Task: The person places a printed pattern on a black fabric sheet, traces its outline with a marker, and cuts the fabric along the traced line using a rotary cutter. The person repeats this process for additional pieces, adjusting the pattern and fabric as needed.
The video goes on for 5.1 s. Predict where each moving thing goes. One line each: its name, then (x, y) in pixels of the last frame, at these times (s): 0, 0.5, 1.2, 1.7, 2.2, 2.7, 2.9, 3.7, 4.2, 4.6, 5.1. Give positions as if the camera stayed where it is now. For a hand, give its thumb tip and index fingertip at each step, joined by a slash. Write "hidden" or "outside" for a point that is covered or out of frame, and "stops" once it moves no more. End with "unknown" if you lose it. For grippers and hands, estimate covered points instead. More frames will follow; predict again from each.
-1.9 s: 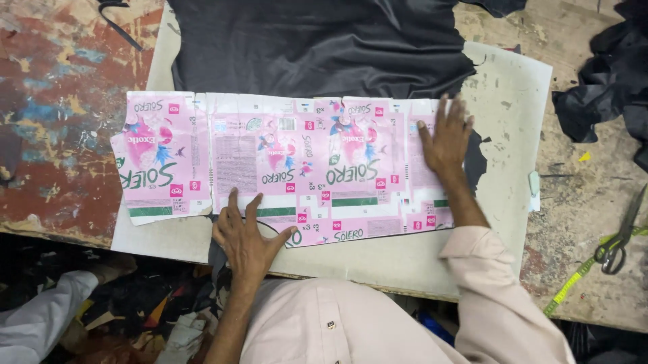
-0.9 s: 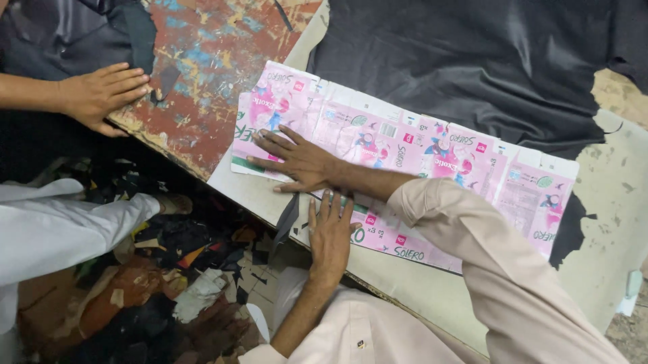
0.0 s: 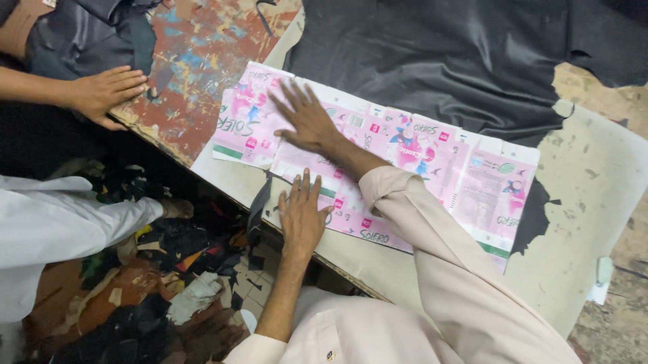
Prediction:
pink printed cardboard pattern: (375, 162) (375, 162) (362, 175) outside outside stops
large black leather sheet: (430, 59) (430, 59) (430, 59) (430, 59) (430, 59) (430, 59) (403, 121) (418, 121) (415, 124) (414, 128) (416, 129)
teal cutting knife: hidden (495, 337) (495, 337) (495, 337) (483, 324) (611, 283) (465, 220) (320, 153) (324, 152) (325, 153) (331, 155)
left hand: (332, 210)/(317, 177) (339, 218)/(308, 184) (339, 223)/(305, 186) (296, 221)/(270, 205) (292, 209)/(273, 187) (280, 143)/(252, 118) (273, 142)/(258, 119) (275, 137)/(265, 120) stops
right hand: (272, 144)/(267, 102) (483, 184)/(512, 147) (489, 232)/(512, 219) outside (490, 338)/(497, 325) (599, 289)/(604, 280) (469, 221)/(471, 212) (319, 156)/(308, 147) (324, 155)/(313, 146) (325, 160)/(313, 148) (328, 159)/(321, 149)

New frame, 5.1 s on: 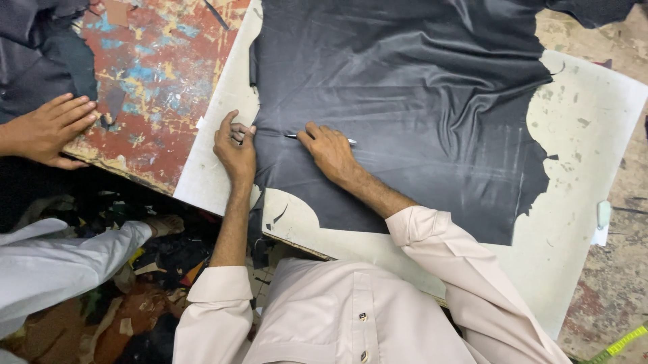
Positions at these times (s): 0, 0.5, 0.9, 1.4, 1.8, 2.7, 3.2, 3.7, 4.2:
large black leather sheet: (397, 96) (391, 101) (391, 105) (373, 95) (371, 90) (384, 70) (383, 77) (385, 74) (402, 32)
teal cutting knife: (316, 139) (379, 151) (431, 158) (486, 169) (530, 177) (570, 205) (548, 225) (644, 207) (593, 195)
left hand: (254, 131)/(238, 112) (256, 132)/(240, 112) (259, 131)/(244, 111) (256, 133)/(243, 112) (258, 132)/(248, 113) (262, 126)/(252, 108) (263, 129)/(250, 110) (261, 128)/(247, 108) (335, 140)/(309, 114)
right hand: (313, 143)/(304, 134) (374, 158)/(361, 144) (421, 166)/(407, 152) (468, 179)/(454, 161) (520, 188)/(506, 172) (542, 203)/(554, 190) (531, 226)/(539, 213) (611, 203)/(615, 187) (550, 172)/(561, 179)

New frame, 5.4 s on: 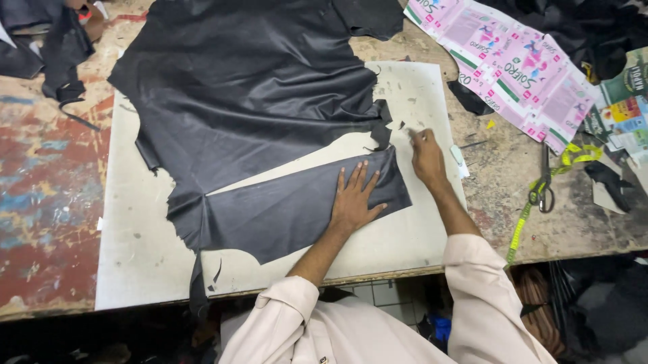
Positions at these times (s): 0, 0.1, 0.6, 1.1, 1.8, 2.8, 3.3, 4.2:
large black leather sheet: (248, 86) (248, 86) (248, 86) (248, 94) (237, 118) (232, 166) (233, 173) (237, 174)
teal cutting knife: (414, 138) (411, 152) (425, 151) (397, 197) (403, 222) (158, 256) (149, 265) (158, 289)
long black leather panel: (304, 207) (304, 207) (304, 207) (306, 204) (296, 230) (247, 236) stops
left hand: (387, 206)/(377, 170) (385, 207)/(376, 172) (371, 220)/(364, 187) (158, 220)/(115, 214) (145, 231)/(142, 225) (141, 236)/(140, 225) (142, 237)/(144, 223) (143, 235)/(148, 223)
right hand: (413, 142)/(407, 130) (413, 157)/(403, 147) (426, 151)/(416, 144) (385, 201)/(403, 201) (393, 232)/(405, 225) (153, 248)/(164, 234) (145, 259)/(156, 243) (152, 289)/(159, 268)

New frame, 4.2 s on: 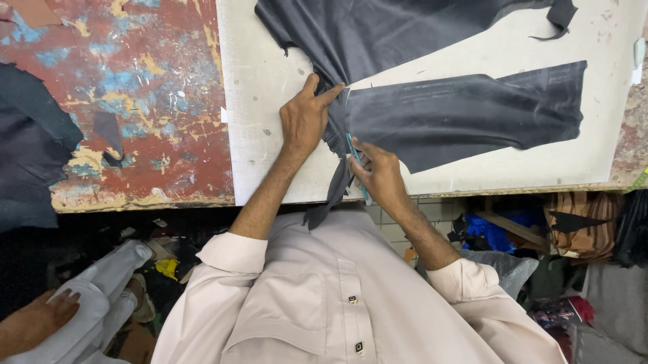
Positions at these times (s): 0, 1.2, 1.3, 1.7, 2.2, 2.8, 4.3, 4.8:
large black leather sheet: (395, 28) outside outside outside outside (421, 19) outside outside
teal cutting knife: (356, 162) (563, 101) (572, 97) outside outside (558, 144) (646, 161) (646, 161)
long black leather panel: (464, 118) (428, 113) (434, 112) outside outside stops
left hand: (328, 99)/(339, 84) (324, 89)/(323, 66) (335, 88)/(331, 62) (350, 73)/(323, 48) (323, 84)/(308, 83) (297, 149)/(283, 147) (440, 131)/(450, 105) (462, 170)/(506, 143)
right hand: (350, 161)/(353, 140) (555, 105)/(573, 112) (578, 105)/(579, 113) outside outside (565, 148)/(570, 150) (302, 116)/(300, 61) (548, 109)/(587, 80)

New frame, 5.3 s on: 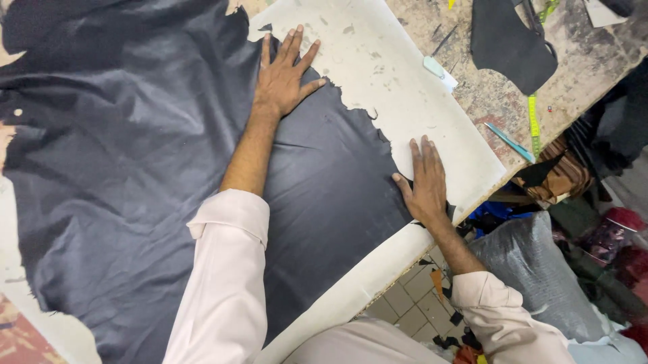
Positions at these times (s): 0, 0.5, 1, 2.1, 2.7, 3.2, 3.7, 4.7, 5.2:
pink printed cardboard pattern: outside outside outside outside outside outside outside (394, 53) (356, 258)
left hand: (323, 82)/(318, 40) (164, 281)/(112, 277) (186, 305)/(136, 293) (347, 194)/(304, 197) (380, 186)/(353, 172) (444, 161)/(421, 134) (410, 178)/(401, 164) (419, 189)/(397, 164) (275, 261)/(236, 270)
right hand: (392, 174)/(414, 140) (382, 164)/(396, 134) (378, 158)/(394, 127) (429, 178)/(435, 173) (457, 191)/(455, 186) (456, 47)/(448, 25) outside unknown

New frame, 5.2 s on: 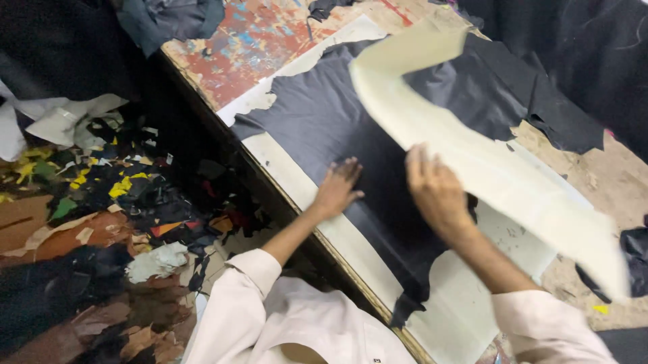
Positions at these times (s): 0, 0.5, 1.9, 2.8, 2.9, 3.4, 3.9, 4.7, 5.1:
pink printed cardboard pattern: (476, 157) (360, 161) (392, 231) (399, 234) (400, 235) (397, 233) (404, 239) (389, 235) (360, 222)
left hand: (360, 194)/(356, 166) (274, 156)/(270, 137) (311, 219)/(309, 193) (324, 219)/(318, 198) (324, 219)/(317, 198) (322, 218)/(315, 199) (326, 222)/(319, 198) (325, 227)/(316, 203) (314, 219)/(304, 202)
right hand: (427, 170)/(425, 149) (344, 191)/(337, 174) (424, 351)/(447, 349) (436, 324)/(464, 322) (428, 319)/(453, 313) (409, 312)/(432, 294) (424, 324)/(452, 311) (430, 281)/(458, 273) (436, 271)/(464, 265)

